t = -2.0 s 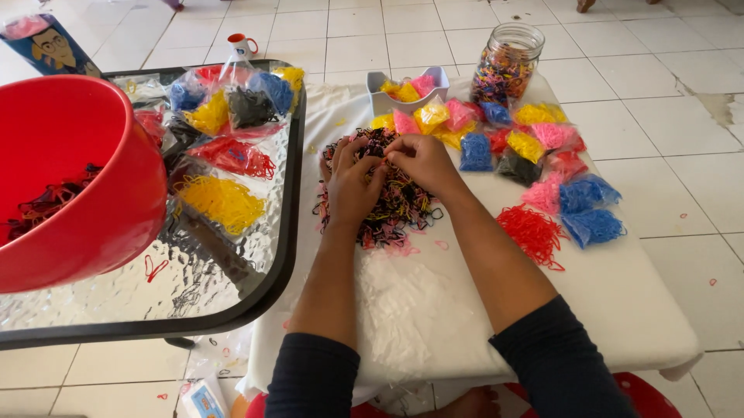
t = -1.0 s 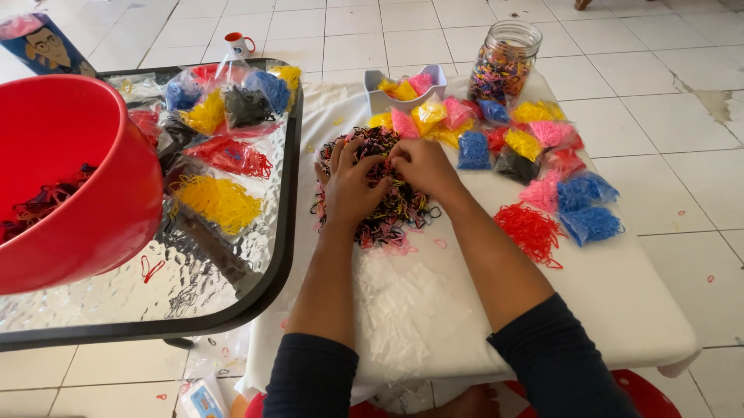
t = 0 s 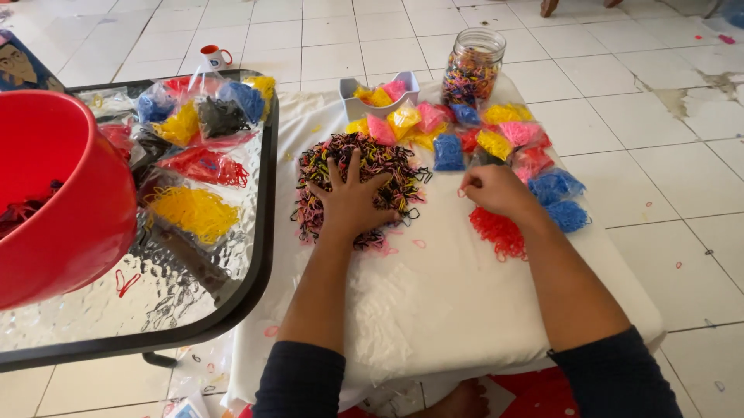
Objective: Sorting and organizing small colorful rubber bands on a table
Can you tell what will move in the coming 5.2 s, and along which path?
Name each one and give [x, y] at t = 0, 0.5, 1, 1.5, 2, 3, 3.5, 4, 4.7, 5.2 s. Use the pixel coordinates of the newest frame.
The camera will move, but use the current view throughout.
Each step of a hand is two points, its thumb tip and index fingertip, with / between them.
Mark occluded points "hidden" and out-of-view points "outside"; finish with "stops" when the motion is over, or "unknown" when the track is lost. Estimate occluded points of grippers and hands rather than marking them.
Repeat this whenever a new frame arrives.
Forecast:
left hand: [402, 217]/[386, 178] [354, 190]/[360, 169] [366, 171]/[358, 154] [332, 156]/[299, 148] [356, 183]/[329, 158] [354, 180]/[345, 152] [350, 181]/[346, 163] [348, 183]/[344, 164] [351, 163]/[350, 167] [351, 163]/[351, 166]
right hand: [466, 192]/[465, 191] [476, 194]/[473, 190] [479, 200]/[476, 199] [466, 199]/[464, 197] [364, 193]/[372, 157] [364, 173]/[353, 154] [365, 166]/[364, 166] [359, 155]/[354, 149] stops

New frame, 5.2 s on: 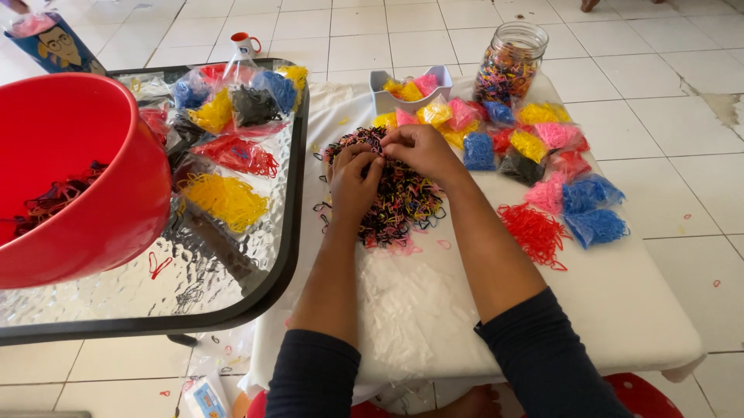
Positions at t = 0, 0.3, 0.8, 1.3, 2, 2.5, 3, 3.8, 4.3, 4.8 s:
left hand: [381, 159]/[380, 161] [376, 157]/[378, 160] [390, 182]/[393, 167] [383, 165]/[384, 166] [382, 164]/[379, 163] [432, 216]/[433, 188] [407, 178]/[416, 175] [398, 195]/[377, 152] [382, 185]/[375, 159] [381, 186]/[376, 159]
right hand: [386, 152]/[382, 143] [392, 155]/[388, 148] [416, 157]/[409, 152] [407, 167]/[402, 166] [433, 166]/[431, 162] [514, 201]/[510, 204] [503, 210]/[501, 206] [524, 222]/[523, 218] [517, 221]/[520, 218] [524, 211]/[520, 212]

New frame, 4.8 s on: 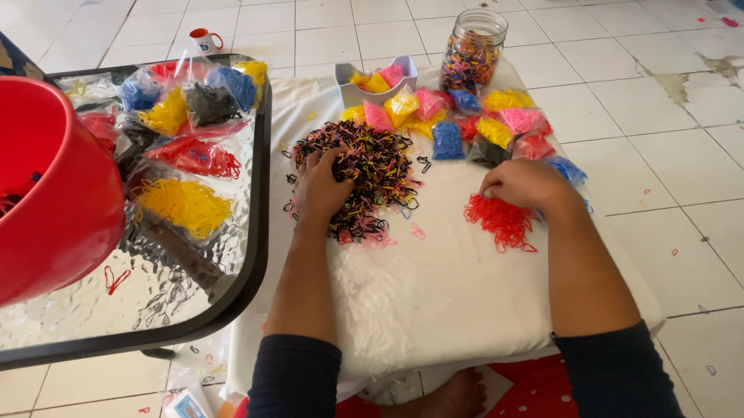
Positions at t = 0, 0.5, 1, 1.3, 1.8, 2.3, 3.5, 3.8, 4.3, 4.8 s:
left hand: [350, 178]/[344, 152] [350, 177]/[342, 154] [348, 178]/[341, 154] [349, 177]/[342, 154] [348, 177]/[342, 154] [348, 178]/[342, 154] [347, 176]/[341, 153] [348, 178]/[343, 155] [339, 175]/[335, 144] [368, 167]/[365, 146]
right hand: [490, 196]/[487, 197] [471, 194]/[469, 196] [486, 178]/[482, 180] [473, 175]/[474, 174] [465, 181]/[464, 184] [465, 178]/[462, 176] [473, 203]/[475, 207] [390, 201]/[385, 201] [381, 157]/[375, 154] [386, 160]/[381, 156]

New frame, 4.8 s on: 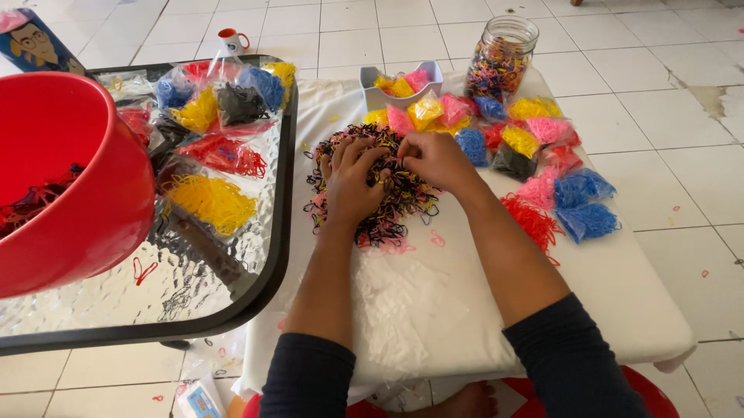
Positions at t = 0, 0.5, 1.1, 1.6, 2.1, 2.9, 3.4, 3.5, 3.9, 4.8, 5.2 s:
left hand: [388, 172]/[386, 150] [389, 171]/[382, 164] [384, 167]/[378, 158] [373, 182]/[356, 152] [365, 178]/[355, 159] [360, 172]/[356, 151] [359, 174]/[358, 153] [365, 170]/[358, 145] [383, 160]/[373, 153] [353, 152]/[341, 135] [382, 170]/[341, 135]
right hand: [406, 165]/[401, 161] [414, 175]/[416, 168] [436, 183]/[435, 178] [406, 179]/[388, 164] [389, 154]/[395, 156] [407, 147]/[398, 139] [388, 160]/[384, 159] [390, 152]/[386, 148] [383, 156]/[379, 150] [493, 206]/[497, 205] [400, 149]/[389, 146]

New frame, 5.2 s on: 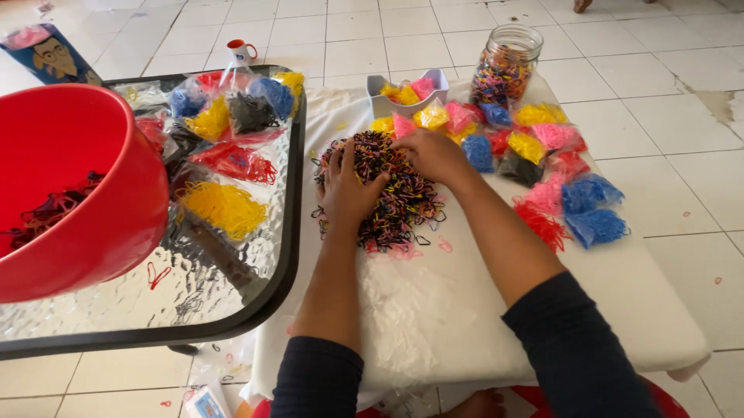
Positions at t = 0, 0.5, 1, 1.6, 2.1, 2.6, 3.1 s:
small red rubber band: hidden [396, 145] [381, 157] [435, 171] hidden hidden hidden
left hand: [389, 175]/[349, 140] [367, 172]/[361, 152] [388, 163]/[379, 166] [362, 162]/[361, 161] [391, 162]/[347, 146] [375, 178]/[360, 159] [375, 180]/[359, 160]
right hand: [407, 154]/[396, 151] [403, 150]/[401, 143] [388, 160]/[385, 153] [439, 176]/[439, 172] [483, 210]/[479, 205] [476, 200]/[473, 200] [437, 140]/[439, 143]

